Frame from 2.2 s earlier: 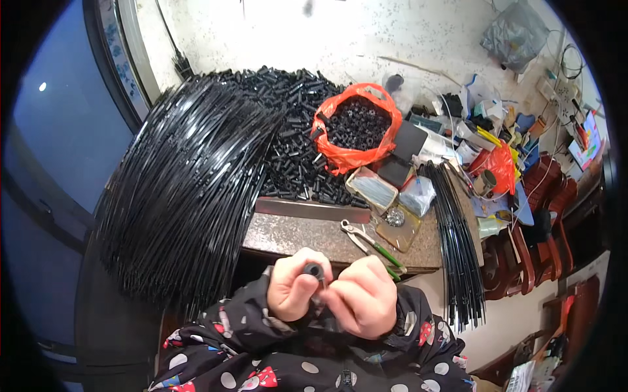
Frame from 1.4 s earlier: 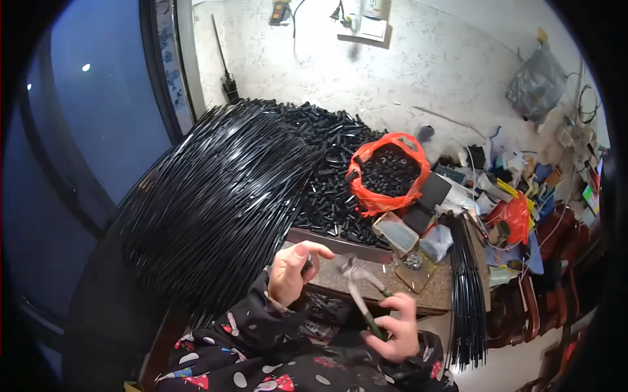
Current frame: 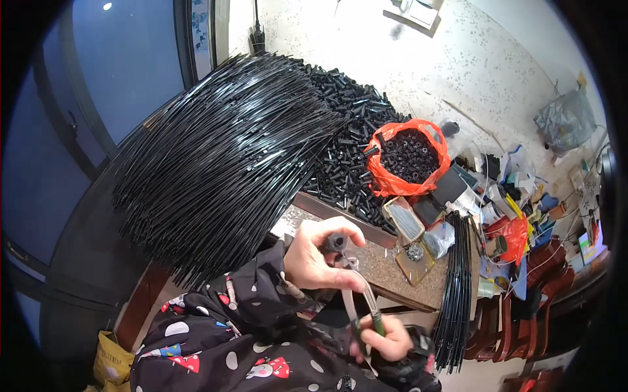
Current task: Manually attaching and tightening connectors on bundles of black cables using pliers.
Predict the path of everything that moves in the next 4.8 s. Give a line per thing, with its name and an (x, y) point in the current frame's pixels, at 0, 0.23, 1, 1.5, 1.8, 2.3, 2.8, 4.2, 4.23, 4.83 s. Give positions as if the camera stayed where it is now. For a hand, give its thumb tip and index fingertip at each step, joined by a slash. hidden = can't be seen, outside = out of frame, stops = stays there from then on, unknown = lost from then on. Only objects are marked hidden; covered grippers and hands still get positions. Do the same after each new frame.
green-handled pliers: (359, 302) (360, 297) (365, 291) (417, 235) (417, 241) (450, 251) (452, 283) (428, 252) (425, 250) (362, 305)
black rod bundle with round connector: (335, 245) (344, 251) (364, 246) (382, 235) (383, 231) (396, 260) (383, 304) (374, 277) (368, 271) (344, 256)
left hand: (359, 293)/(360, 241) (371, 296)/(370, 245) (388, 256)/(382, 247) (406, 247)/(401, 223) (406, 242)/(402, 220) (419, 274)/(420, 239) (405, 322)/(422, 268) (397, 298)/(411, 251) (391, 287)/(403, 241) (374, 272)/(375, 244)
right hand: (364, 336)/(354, 331) (355, 323)/(360, 300) (358, 315)/(355, 314) (427, 253)/(432, 242) (430, 249)/(431, 239) (413, 265)/(425, 256) (411, 278)/(427, 270) (386, 277)/(399, 264) (388, 281)/(396, 271) (368, 331)/(354, 316)

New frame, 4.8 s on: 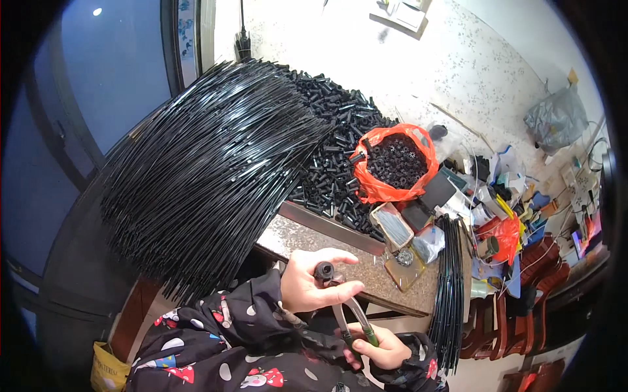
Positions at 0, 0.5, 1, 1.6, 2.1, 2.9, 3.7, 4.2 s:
green-handled pliers: (349, 317) (354, 304) (366, 268) (372, 266) (373, 273) stops
black rod bundle with round connector: (325, 272) (318, 258) (322, 259) (368, 260) (468, 254) hidden hidden hidden
left hand: (356, 288)/(357, 259) (355, 276)/(352, 242) (357, 269)/(355, 229) (395, 272)/(388, 224) (398, 285)/(400, 239) (299, 351)/(314, 338) (219, 186)/(211, 173) (211, 164)/(204, 157)
right hand: (354, 345)/(340, 330) (348, 326)/(349, 299) (367, 302)/(374, 281) (385, 284)/(399, 270) (459, 284)/(467, 272) (287, 321)/(283, 316) (354, 334)/(353, 325) (348, 352)/(338, 349)

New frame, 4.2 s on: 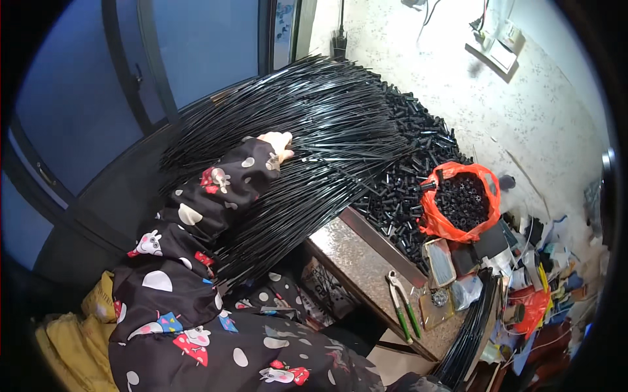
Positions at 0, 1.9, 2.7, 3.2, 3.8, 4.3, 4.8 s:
bunch of thin black rods: hidden (469, 211) (470, 245) (472, 227) (451, 226) (435, 229) (409, 263)
left hand: (294, 151)/(288, 143) (461, 240)/(453, 224) (458, 138)/(451, 157) (330, 134)/(331, 129) (454, 262)/(459, 257) (444, 261)/(453, 252) (373, 309)/(384, 307)
right hand: (368, 362)/(361, 356) (396, 285)/(409, 270) (438, 282)/(435, 276) (442, 276)/(438, 275) (398, 302)/(416, 288) (367, 299)/(391, 278) (455, 240)/(428, 226)

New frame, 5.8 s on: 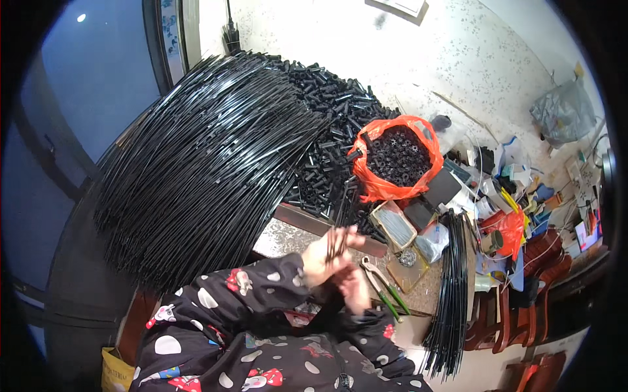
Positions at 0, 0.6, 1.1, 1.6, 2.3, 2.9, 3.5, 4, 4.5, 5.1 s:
bunch of thin black rods: (339, 240) (378, 229) (356, 284) (336, 259) (326, 255) (330, 248) (335, 265) (342, 243) (343, 234) (340, 266)
left hand: (346, 253)/(357, 241) (358, 270)/(364, 274) (361, 323)/(372, 318) (327, 290)/(338, 261) (320, 287)/(334, 283) (325, 290)/(348, 286) (332, 302)/(350, 293) (362, 297)/(377, 287) (363, 274)/(373, 268) (366, 301)/(375, 294)
right hand: (350, 273)/(343, 262) (356, 289)/(350, 294) (384, 267)/(353, 273) (419, 240)/(358, 246) (370, 219)/(377, 208) (368, 243)/(355, 222) (342, 300)/(337, 277) (397, 228)/(399, 225) (397, 247)/(394, 239) (387, 313)/(388, 296)

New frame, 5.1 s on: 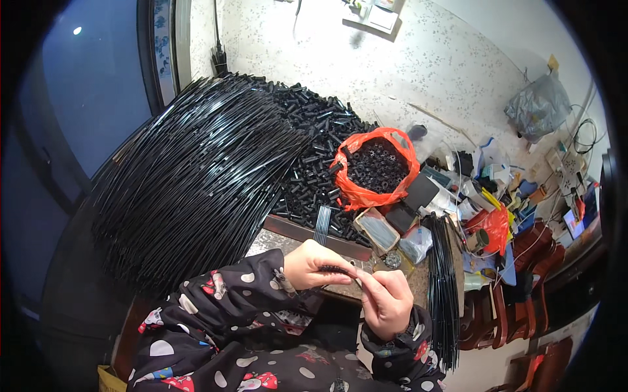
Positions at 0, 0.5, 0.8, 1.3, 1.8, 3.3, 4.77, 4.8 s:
bunch of thin black rods: (320, 250) (314, 249) (313, 253) (307, 274) (309, 256) (307, 263) stops
thin metal wire: (357, 280) (347, 273) (327, 269) (302, 340) stops
left hand: (346, 280)/(353, 273) (340, 289)/(346, 279) (323, 288)/(327, 254) (303, 299)/(319, 266) (301, 279)/(317, 254) (304, 290)/(317, 253) (298, 285)/(318, 253) (299, 286)/(319, 254)
right hand: (367, 290)/(364, 271) (353, 277)/(349, 262) (344, 273)/(329, 256) (372, 218)/(374, 216) (348, 222)/(343, 216) (352, 224)/(348, 219) (340, 222)/(339, 217) (338, 220)/(337, 216)

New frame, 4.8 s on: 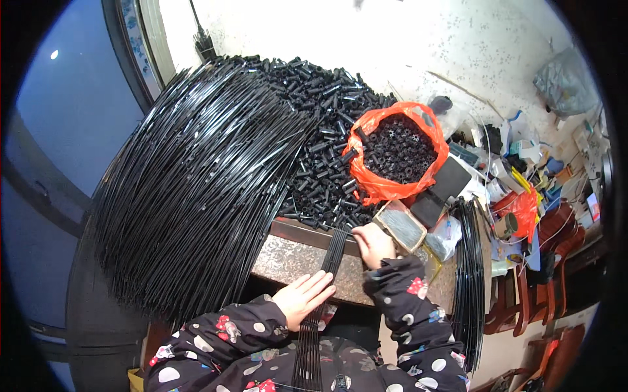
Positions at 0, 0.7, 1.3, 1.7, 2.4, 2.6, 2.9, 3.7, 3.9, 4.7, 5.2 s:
bunch of thin black rods: (318, 295) (315, 306) (318, 300) (316, 302) (313, 306) (312, 309) (309, 317) (326, 385) (318, 351) (362, 326) (360, 298)
left hand: (311, 320)/(334, 286) (308, 332)/(328, 298) (310, 323)/(331, 291) (306, 326)/(329, 293) (302, 329)/(326, 297) (306, 334)/(325, 300) (314, 354)/(321, 312) (343, 390)/(344, 381) (282, 345)/(305, 353) (260, 340)/(350, 312) (283, 356)/(340, 315)
right hand: (357, 237)/(356, 232) (387, 236)/(387, 231) (360, 242)/(356, 238) (361, 244)/(357, 240) (358, 240)/(360, 237) (357, 248)/(354, 243) (345, 339)/(327, 283) outside (358, 339)/(314, 336) (354, 333)/(343, 329) (351, 308)/(340, 306)

